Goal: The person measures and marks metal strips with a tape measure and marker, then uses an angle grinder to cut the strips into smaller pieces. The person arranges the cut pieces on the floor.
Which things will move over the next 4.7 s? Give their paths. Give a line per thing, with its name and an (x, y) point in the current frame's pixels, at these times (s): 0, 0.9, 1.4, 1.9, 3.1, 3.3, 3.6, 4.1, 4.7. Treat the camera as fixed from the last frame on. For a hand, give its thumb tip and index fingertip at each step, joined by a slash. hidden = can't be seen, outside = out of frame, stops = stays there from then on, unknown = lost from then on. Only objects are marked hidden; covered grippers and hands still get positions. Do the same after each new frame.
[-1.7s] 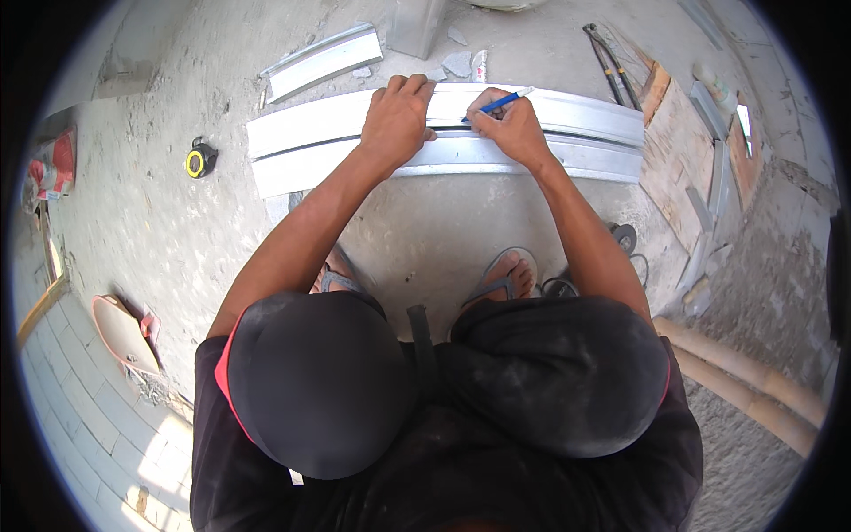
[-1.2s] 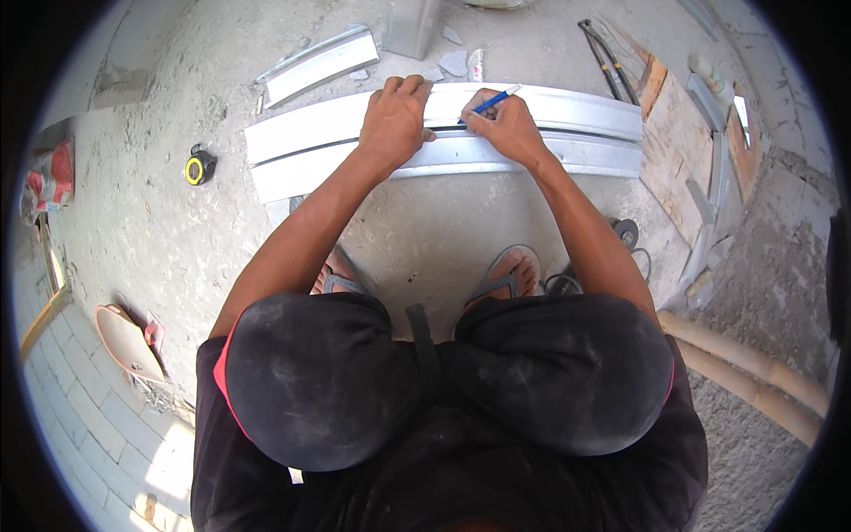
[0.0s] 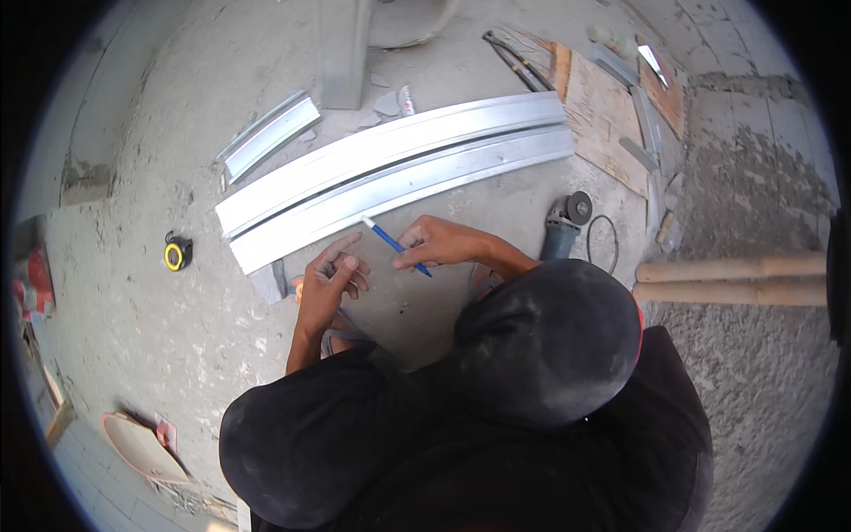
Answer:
blue marker: (395, 245) (654, 241) (672, 221) (667, 229) (668, 221) (686, 200) (696, 180) (635, 149) (657, 171)
clear plastic bag: hidden hidden hidden hidden hidden (699, 172) (629, 154) (545, 127) (560, 105)
left hand: (354, 256)/(357, 241) (326, 258)/(328, 262) (245, 292)/(244, 290) (254, 146)/(240, 160) (282, 179)/(271, 177) (429, 119)/(411, 95) (640, 126)/(628, 114) (546, 57)/(523, 68) (516, 54)/(492, 64)
right hand: (392, 265)/(411, 269) (646, 237)/(663, 232) (671, 220)/(683, 224) (667, 219)/(677, 224) (673, 225)/(679, 220) (689, 189)/(696, 188) (690, 156)/(685, 141) (604, 112)/(622, 96) (645, 141)/(649, 115)

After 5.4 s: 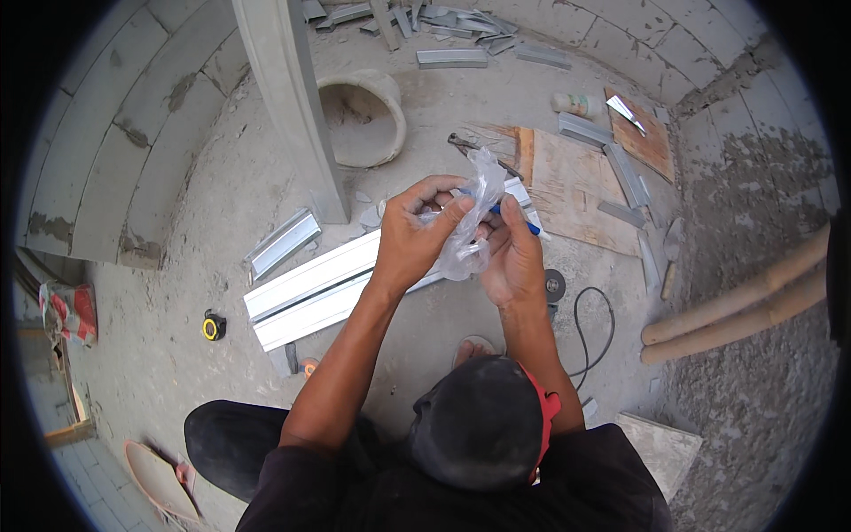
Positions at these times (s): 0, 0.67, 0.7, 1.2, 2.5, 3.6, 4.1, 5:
blue marker: (516, 218) (493, 247) (498, 249) hidden hidden hidden hidden hidden
clear plastic bag: (471, 219) (461, 242) (465, 243) (449, 212) (498, 254) (656, 253) (635, 275) (629, 277)
left hand: (471, 197)/(469, 192) (464, 222)/(462, 212) (467, 225)/(465, 215) (426, 197)/(427, 180) (474, 259)/(480, 247) (323, 189)/(317, 166) (292, 402)/(294, 399) (279, 507)/(281, 489)
right hand: (505, 193)/(492, 190) (557, 193)/(542, 160) (537, 189)/(521, 153) (468, 228)/(459, 205) (495, 241)/(503, 241) (644, 271)/(650, 260) (653, 263)/(661, 266) (551, 326)/(577, 318)

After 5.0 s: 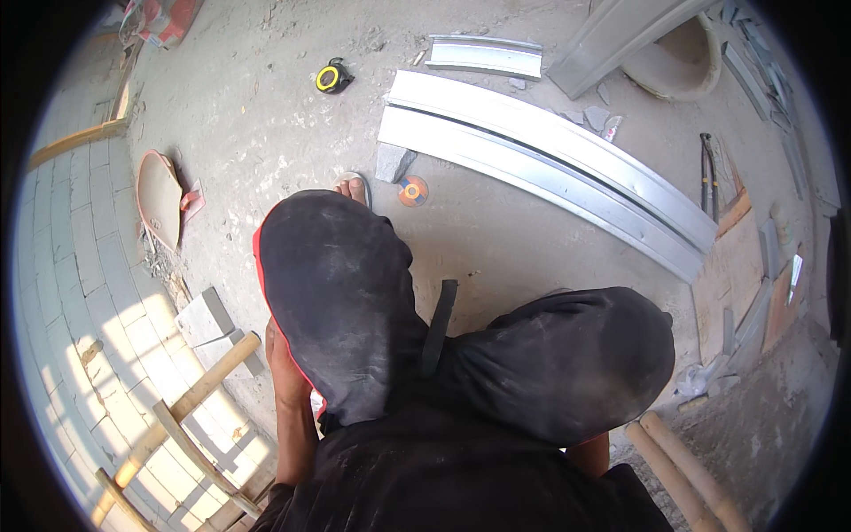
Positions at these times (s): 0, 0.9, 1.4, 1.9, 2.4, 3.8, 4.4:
angle grinder: hidden hidden (578, 504) (650, 436) (605, 285) (616, 415) (615, 412)
left hand: (280, 322)/(294, 300) (234, 280)/(246, 262) (716, 258)/(697, 230) (616, 441)/(620, 401) (607, 296)/(584, 307) (546, 218)/(558, 178) (521, 195)/(551, 154)
right hand: (621, 343)/(637, 357) (630, 344)/(647, 358) (594, 474)/(598, 496) (648, 398)/(653, 424) (634, 303)/(622, 284) (620, 400)/(627, 404) (607, 400)/(612, 403)

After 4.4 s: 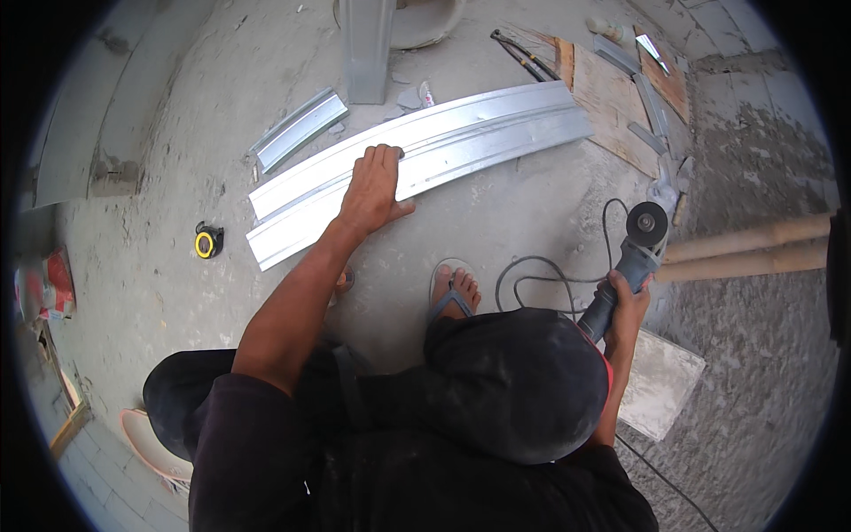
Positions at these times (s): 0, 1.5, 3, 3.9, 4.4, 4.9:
angle grinder: (628, 270) (532, 184) (536, 179) (530, 173) (530, 172) (527, 163)
left hand: (408, 204)/(400, 155) (430, 182)/(416, 150) stops
right hand: (613, 270)/(620, 269) (516, 196)/(528, 181) (518, 187)/(529, 171) (509, 178)/(518, 168) (509, 175)/(519, 165) (505, 167)/(516, 163)

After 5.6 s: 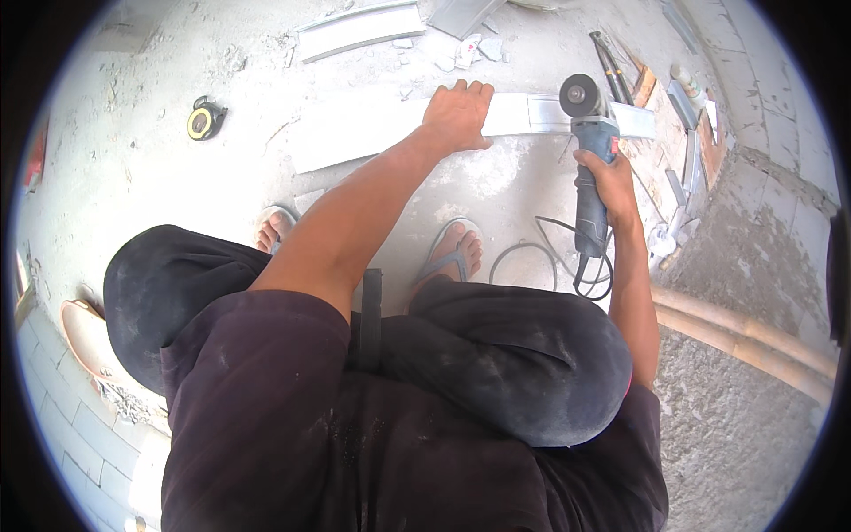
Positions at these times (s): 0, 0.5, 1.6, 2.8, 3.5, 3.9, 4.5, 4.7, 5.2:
angle grinder: (593, 157) (597, 208) (571, 186) (574, 181) (581, 176) (580, 171) (605, 207) (612, 231) (597, 240)
long silver metal strip: (489, 114) (508, 111) (508, 98) (502, 100) (505, 102) (505, 102) (500, 101) (493, 101) (500, 115)
left hand: (483, 140)/(481, 101) (491, 135)/(489, 109) (484, 114)/(468, 94) (486, 110)/(475, 96) (487, 110)/(479, 95) (486, 110)/(477, 95) (488, 115)/(471, 89) (491, 137)/(473, 75) (499, 147)/(474, 102)
right hand: (578, 151)/(582, 155) (583, 204)/(588, 192) (556, 180)/(569, 172) (558, 172)/(572, 165) (564, 168)/(575, 166) (565, 162)/(575, 159) (593, 194)/(595, 190) (600, 225)/(601, 219) (584, 236)/(589, 225)

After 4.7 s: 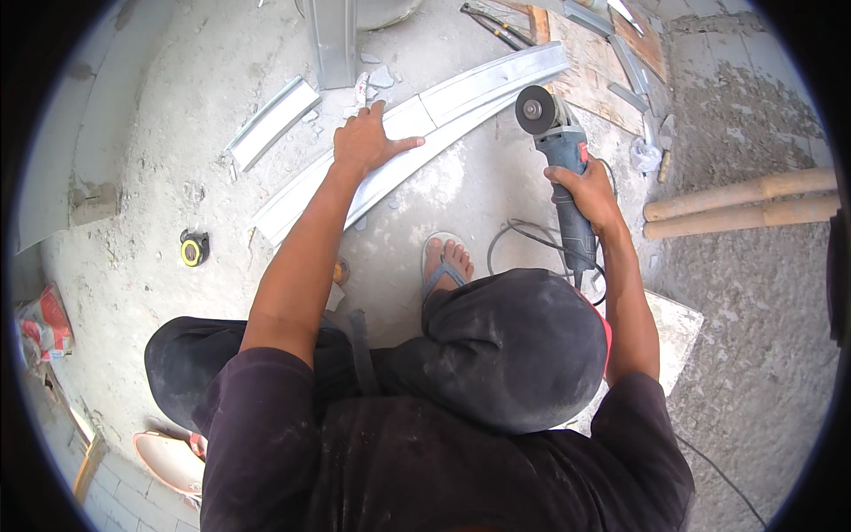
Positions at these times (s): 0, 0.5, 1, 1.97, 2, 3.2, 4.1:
angle grinder: (566, 173) (559, 189) (527, 162) (525, 154) (525, 154) (574, 191) (521, 173)
long silver metal strip: (406, 121) (417, 130) (423, 132) stops
left hand: (420, 153)/(380, 109) (431, 157)/(391, 131) (410, 162)/(400, 131) (412, 157)/(401, 134) (413, 157)/(401, 134) (417, 143)/(403, 126) (414, 167)/(397, 131)
right hand: (548, 174)/(552, 168) (541, 192)/(546, 180) (512, 171)/(521, 154) (511, 162)/(523, 141) (511, 162)/(523, 141) (559, 199)/(564, 189) (506, 178)/(514, 164)

